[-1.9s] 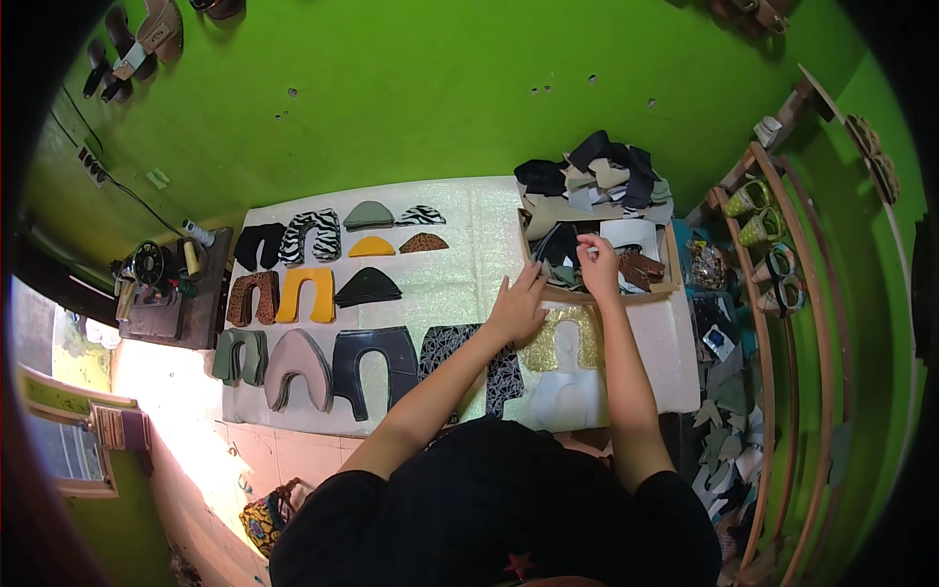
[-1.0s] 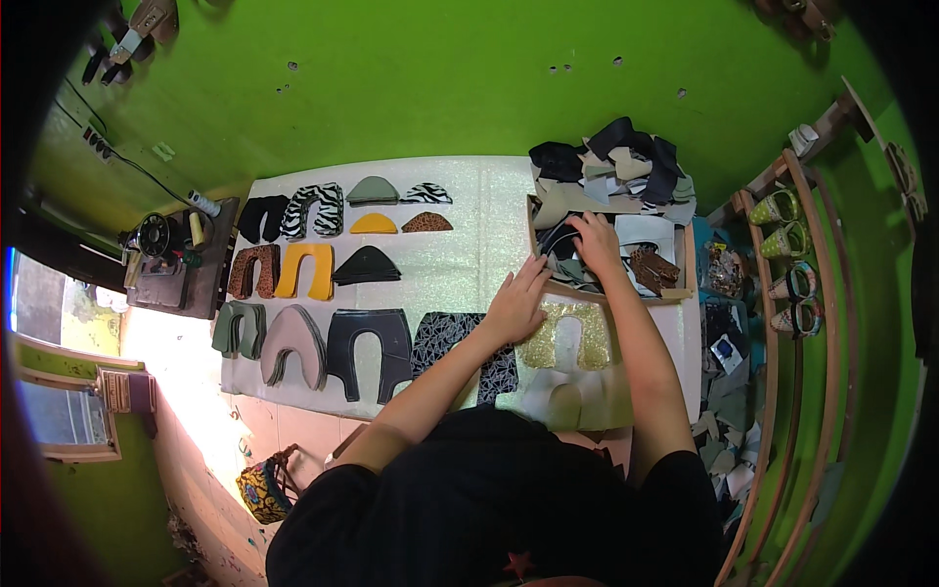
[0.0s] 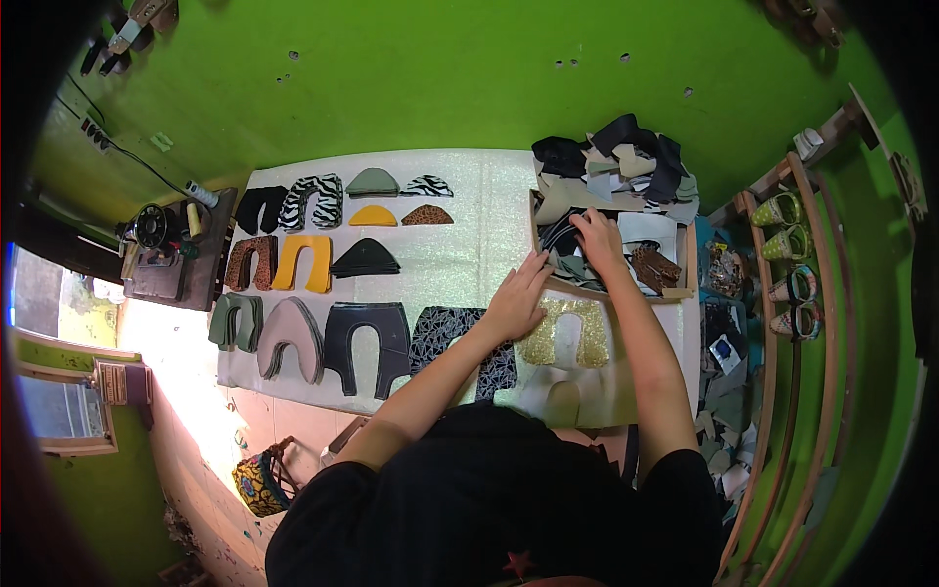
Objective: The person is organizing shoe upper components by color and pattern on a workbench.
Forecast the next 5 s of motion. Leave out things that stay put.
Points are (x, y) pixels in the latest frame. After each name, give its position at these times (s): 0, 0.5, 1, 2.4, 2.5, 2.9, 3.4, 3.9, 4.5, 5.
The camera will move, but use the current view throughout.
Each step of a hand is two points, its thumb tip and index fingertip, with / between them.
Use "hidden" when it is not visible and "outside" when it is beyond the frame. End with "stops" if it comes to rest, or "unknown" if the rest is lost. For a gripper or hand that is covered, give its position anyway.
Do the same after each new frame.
stack of black U-shaped shoe uppers: (560, 233) (577, 229) (613, 209) (382, 291) (362, 300) (312, 305) (353, 309) (362, 323) (366, 323) (374, 320)
right hand: (580, 235)/(573, 220) (607, 220)/(606, 212) (652, 187)/(642, 173) (450, 298)/(443, 277) (430, 311)/(416, 291) (383, 299)/(368, 302) (392, 324)/(406, 308) (413, 335)/(413, 317) (404, 347)/(411, 325) (393, 360)/(398, 327)

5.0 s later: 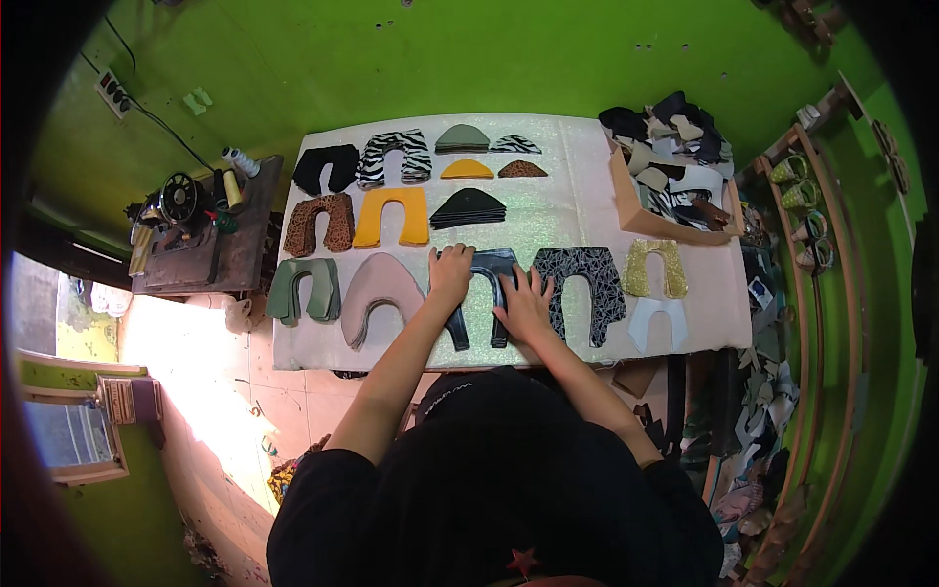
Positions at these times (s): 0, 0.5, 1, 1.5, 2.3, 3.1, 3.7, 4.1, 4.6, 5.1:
left hand: (469, 272)/(473, 251) (498, 268)/(492, 234) (615, 226)/(609, 195) (654, 199)/(644, 189) (635, 213)/(629, 194) (640, 215)/(637, 189) (638, 215)/(634, 198) unknown
right hand: (499, 310)/(504, 275) (528, 301)/(531, 274) (631, 224)/(644, 203) (632, 216)/(634, 195) (677, 202)/(683, 186) (648, 184)/(646, 174) (650, 190)/(645, 180) (650, 184)/(640, 175) (648, 189)/(644, 176) (648, 192)/(640, 173)

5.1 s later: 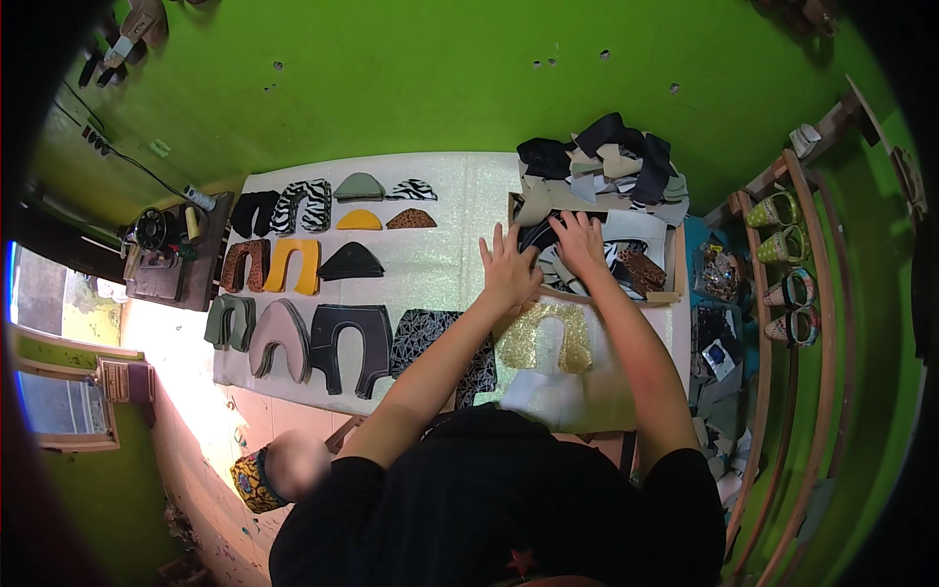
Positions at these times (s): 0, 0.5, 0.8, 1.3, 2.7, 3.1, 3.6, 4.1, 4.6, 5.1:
stack of black U-shaped shoe uppers: (538, 235) (537, 234) (552, 231) (580, 207) (349, 284) (316, 324) (327, 314) (333, 317) (352, 317) (360, 320)
right hand: (564, 241)/(554, 218) (561, 234)/(556, 225) (573, 232)/(572, 224) (622, 196)/(613, 184) (408, 302)/(394, 297) (380, 306)/(354, 322) (370, 315)/(370, 314) (361, 344)/(404, 327) (395, 337)/(411, 331) (401, 343)/(412, 332)

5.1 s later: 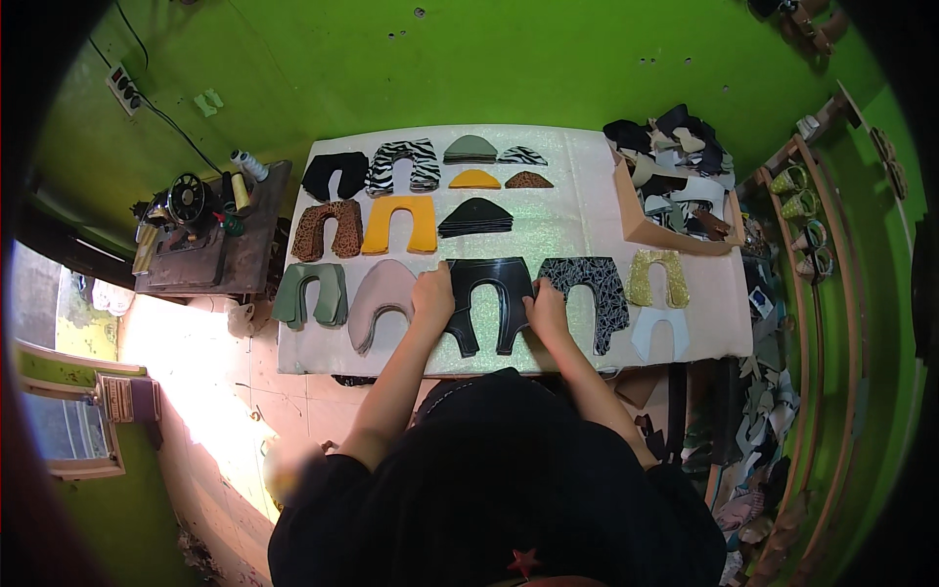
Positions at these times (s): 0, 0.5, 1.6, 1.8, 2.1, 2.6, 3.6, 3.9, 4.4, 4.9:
stack of black U-shaped shoe uppers: (487, 274) (484, 274) (468, 274) stops
stack of black U-shaped shoe uppers: hidden hidden (673, 185) (673, 185) (673, 185) (673, 185) (661, 187) (658, 188) (680, 186) (729, 161)
left hand: (444, 287)/(443, 273) (452, 290)/(440, 265) (550, 269)/(546, 237) (609, 263)/(612, 230) (643, 253)/(651, 218) (643, 261)/(650, 221) (642, 264)/(651, 223) unknown
right hand: (526, 297)/(537, 285) (520, 301)/(533, 285) (595, 286)/(600, 267) (635, 265)/(642, 247) (665, 211)/(672, 195) (640, 206)/(647, 180) (644, 198)/(638, 181) (644, 191)/(639, 187) (667, 194)/(667, 187) (722, 161)/(721, 151)

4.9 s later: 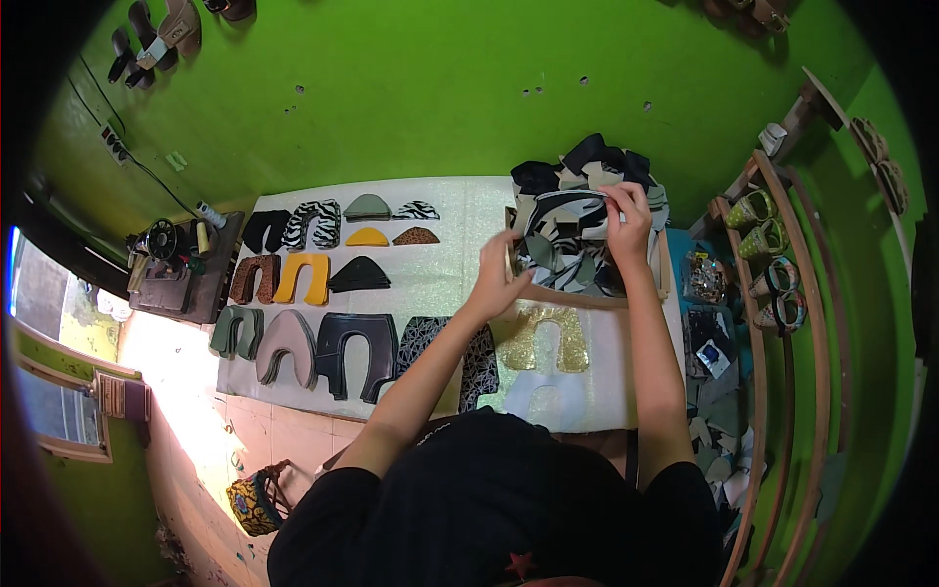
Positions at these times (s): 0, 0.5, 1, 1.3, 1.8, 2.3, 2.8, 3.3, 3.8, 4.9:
stack of black U-shaped shoe uppers: (566, 204) (495, 235) (392, 251) (347, 286) (341, 328) stops
left hand: (532, 276)/(521, 234) (467, 250)/(472, 236) (382, 296)/(391, 284) (339, 334)/(343, 315) (328, 345)/(322, 339) (329, 350)/(324, 337) (362, 369)/(359, 348) (369, 355)/(358, 335) (459, 349)/(450, 314) (531, 299)/(525, 274)
right hand: (612, 200)/(606, 187) (532, 219)/(543, 181) (455, 275)/(459, 278) (421, 298)/(422, 293) (399, 346)/(409, 339) (395, 353)/(401, 334) (388, 361)/(393, 340) (392, 368)/(397, 348) (496, 331)/(502, 315) (553, 260)/(552, 253)

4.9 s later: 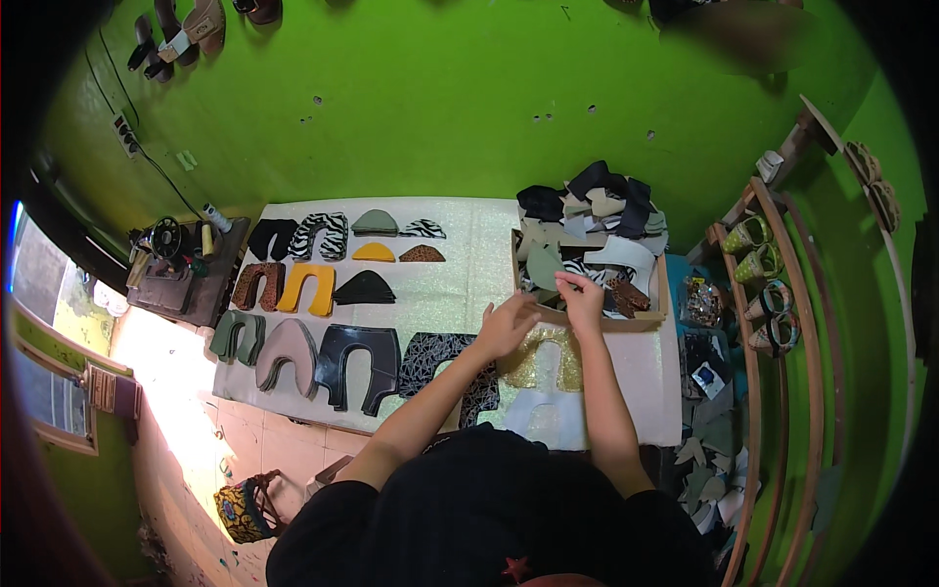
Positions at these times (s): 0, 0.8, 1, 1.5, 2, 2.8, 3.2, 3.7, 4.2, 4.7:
green half-moon toe pieces: (544, 267) (484, 319) (437, 317) (408, 329) (386, 327) (375, 318) (378, 335) (387, 277) (380, 224) (370, 214)
left hand: (535, 319)/(529, 295) (469, 313)/(465, 311) (429, 308)/(426, 309) (395, 311)/(415, 302) (378, 307)/(403, 301) (371, 315)/(390, 298) (377, 336)/(391, 315) (368, 289)/(377, 283) (365, 227)/(367, 226) (370, 228)/(367, 201)
right hand: (558, 282)/(556, 276) (493, 306)/(497, 302) (496, 298)/(499, 295) (414, 321)/(421, 319) (392, 320)/(397, 316) (380, 313)/(385, 310) (382, 315)/(386, 295) (404, 266)/(405, 263) (392, 223)/(396, 220) (381, 210)/(382, 208)

